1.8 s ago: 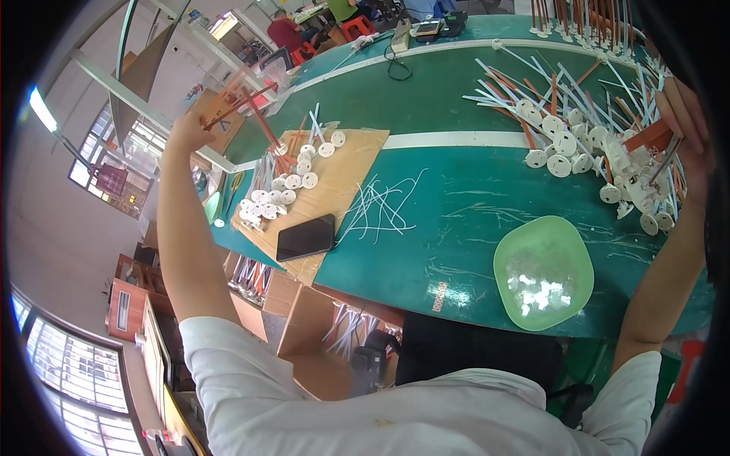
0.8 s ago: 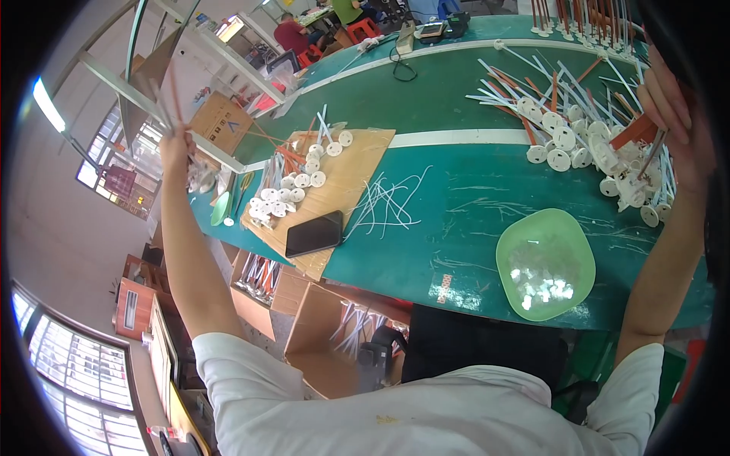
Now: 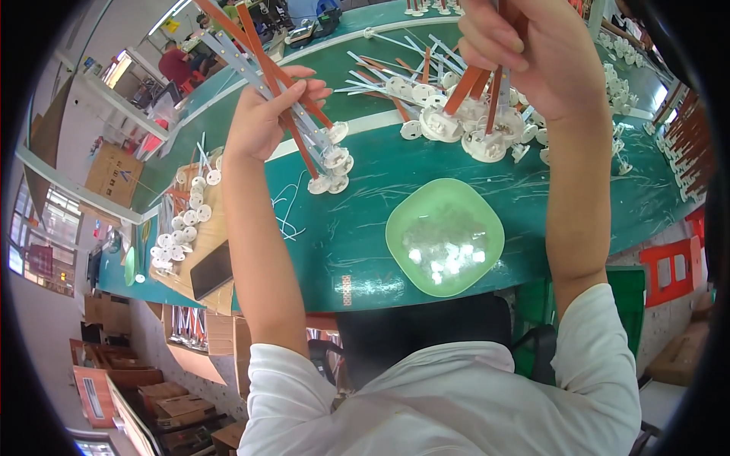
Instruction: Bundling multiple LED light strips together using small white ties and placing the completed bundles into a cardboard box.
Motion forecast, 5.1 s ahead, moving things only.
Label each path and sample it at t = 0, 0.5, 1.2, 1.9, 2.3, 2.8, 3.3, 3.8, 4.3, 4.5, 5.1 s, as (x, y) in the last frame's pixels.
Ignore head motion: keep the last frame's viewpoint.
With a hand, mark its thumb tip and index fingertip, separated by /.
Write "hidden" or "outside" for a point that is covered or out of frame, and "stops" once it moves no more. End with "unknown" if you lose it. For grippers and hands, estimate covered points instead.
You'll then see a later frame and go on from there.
bundle of LED strips: (493, 57) (420, 64) (324, 106) (319, 109) (303, 105) (345, 111) (329, 111) (336, 128) (175, 302) (162, 318) (215, 259)
small white twist tie: hidden hidden hidden hidden hidden hidden hidden hidden hidden (276, 198) (251, 150)
left hand: (302, 82)/(310, 72) (297, 97)/(308, 89) (347, 118)/(338, 79) (294, 21)/(297, 31) outside/(307, 29) (373, 124)/(357, 94) (365, 115)/(364, 102) (321, 75)/(351, 85) (130, 300)/(154, 299) (127, 316)/(149, 318) (176, 252)/(199, 201)
right hand: outside/(524, 7) outside/(361, 26) (283, 90)/(297, 87) (225, 77)/(241, 41) (307, 93)/(308, 15) (309, 6)/(319, 37) (276, 49)/(302, 64) (269, 37)/(281, 54) (265, 160)/(265, 150) (288, 187)/(286, 180) (298, 147)/(296, 142)

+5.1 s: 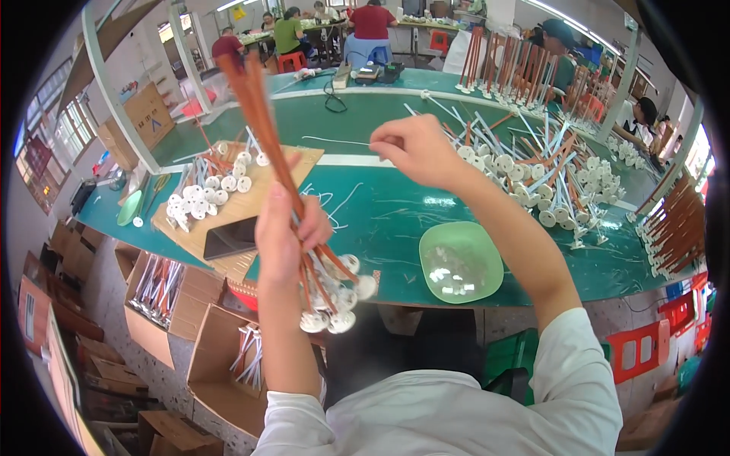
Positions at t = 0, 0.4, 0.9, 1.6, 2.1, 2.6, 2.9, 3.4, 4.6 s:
bundle of LED strips: (294, 205) (389, 199) (421, 185) (411, 183) (409, 172) (422, 199) (429, 210) (425, 210) (400, 202)
small white twist tie: (342, 141) (411, 187) (430, 203) (418, 189) (436, 179) (440, 211) (441, 226) (431, 222) (408, 210)
left hand: (266, 181)/(299, 155) (386, 196)/(420, 168) (430, 195)/(422, 177) (414, 187)/(422, 175) (429, 180)/(421, 166) (425, 211)/(441, 200) (421, 215)/(452, 204) (420, 208)/(445, 213) (405, 206)/(410, 213)
right hand: (381, 154)/(379, 151) (434, 191)/(430, 185) (463, 243)/(444, 215) (443, 198)/(445, 190) (443, 208)/(480, 203) (461, 228)/(468, 230) (475, 234)/(476, 226) (472, 233)/(449, 216) (428, 208)/(420, 227)

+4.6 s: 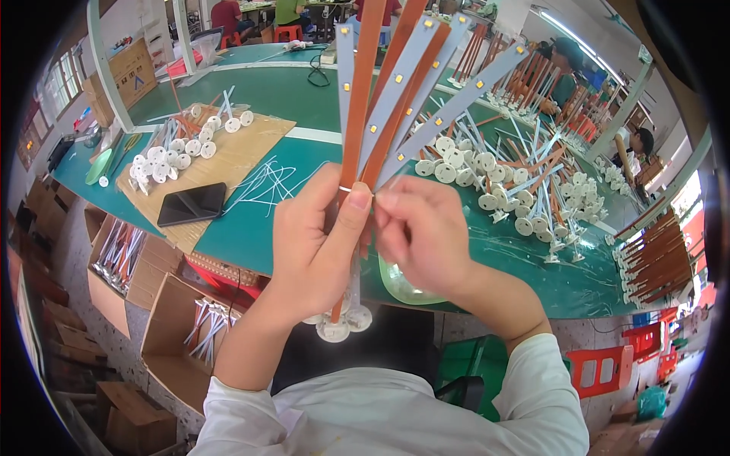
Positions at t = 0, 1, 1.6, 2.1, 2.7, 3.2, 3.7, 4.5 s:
bundle of LED strips: (359, 182) (359, 195) (339, 177) (351, 183) (330, 175) (346, 183) (328, 180) (117, 313)
small white twist tie: (367, 193) (373, 212) (358, 188) (367, 197) (349, 184) (361, 196) (348, 190) hidden
left hand: (363, 188)/(370, 197) (365, 186)/(388, 180) (340, 172)/(358, 175) (352, 177)/(370, 184) (331, 166)/(350, 179) (348, 174)/(367, 184) (327, 178)/(353, 181) (76, 281)/(87, 274)
right hand: (391, 194)/(379, 214) (385, 230)/(386, 210) (382, 194)/(384, 175) (374, 210)/(372, 195) (382, 180)/(373, 174) (364, 206)/(372, 195) (361, 205)/(365, 191) (200, 257)/(195, 248)

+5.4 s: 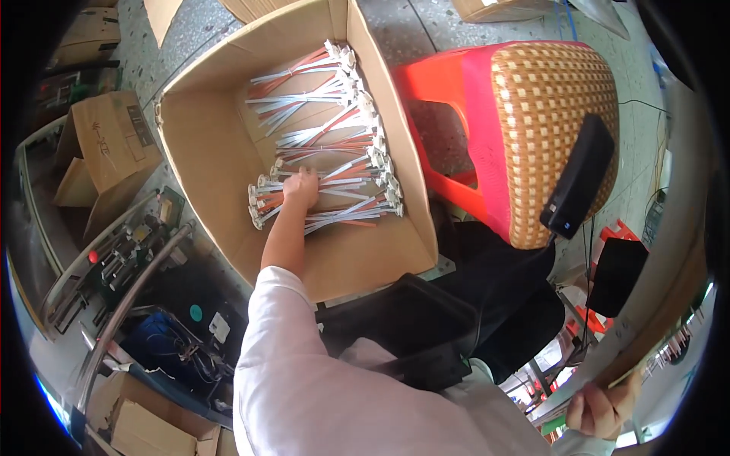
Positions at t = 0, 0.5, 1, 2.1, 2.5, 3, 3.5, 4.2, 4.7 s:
bundle of LED strips: (299, 187) (304, 188) (304, 191) (300, 162) (298, 159) (298, 161) (298, 162) (300, 165) (520, 433)
left hand: (310, 187)/(310, 176) (313, 182)/(313, 185) (314, 188)/(314, 182) (309, 159)/(299, 144) (292, 170)/(281, 147) (303, 162)/(306, 154) (289, 177)/(278, 149) (284, 175)/(271, 151) unknown
right hand: (582, 399)/(592, 392) (587, 396)/(588, 388) (586, 392)/(591, 386) (598, 386)/(600, 381) (595, 390)/(598, 385) (596, 388)/(600, 385) (595, 389)/(593, 387) (587, 391)/(585, 391) (573, 354)/(585, 363)

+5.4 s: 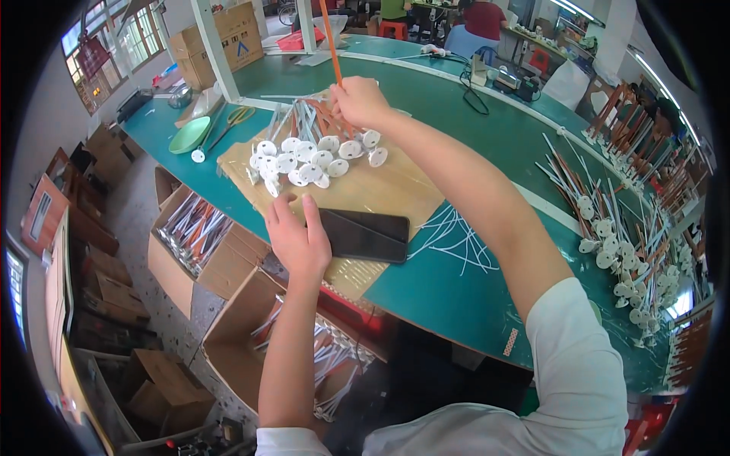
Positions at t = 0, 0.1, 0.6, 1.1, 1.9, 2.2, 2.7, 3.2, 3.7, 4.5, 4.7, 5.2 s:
second bundle of LED strips: (339, 80) (350, 86) (325, 118) (376, 61) (442, 100) (397, 81) (391, 107) (435, 81) (349, 110) (353, 100) (387, 97) (476, 144)
left hand: (306, 199)/(292, 197) (303, 201)/(291, 200) (307, 207)/(298, 205) (306, 202)/(289, 202) (310, 203)/(282, 195) (318, 205)/(287, 192) (316, 208)/(287, 192) (316, 205)/(291, 195) (319, 208)/(297, 201) (323, 208)/(306, 211) (319, 209)/(302, 212) (313, 204)/(298, 209)
right hand: (326, 89)/(334, 100) (336, 75)/(338, 92) (327, 94)/(327, 88) (361, 65)/(367, 67) (427, 87)/(427, 99) (387, 86)/(393, 86) (382, 124)/(388, 121) (419, 82)/(416, 87) (342, 143)/(348, 125) (346, 115)/(351, 117) (384, 118)/(387, 117) (486, 175)/(478, 159)

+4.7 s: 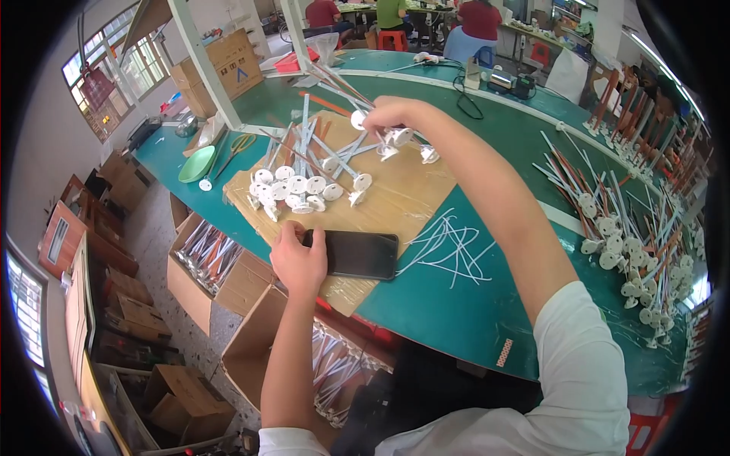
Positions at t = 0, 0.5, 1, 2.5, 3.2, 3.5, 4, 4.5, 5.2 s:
second bundle of LED strips: (374, 114) (469, 150) (451, 146) (363, 146) (527, 148) (561, 190) (593, 206) (599, 193) (620, 267)
left hand: (317, 229)/(301, 233) (311, 225)/(297, 230) (312, 228)/(299, 234) (317, 227)/(303, 232) (433, 203)/(394, 168) (600, 167)/(574, 140) (619, 165)/(605, 151) (650, 107)/(632, 126) (614, 305)/(614, 275)
right hand: (373, 136)/(376, 134) (480, 181)/(472, 165) (452, 168)/(454, 159) (361, 167)/(367, 158) (505, 154)/(506, 144) (538, 207)/(540, 173) (622, 81)/(603, 56) (609, 210)/(619, 149) (631, 239)/(622, 173)

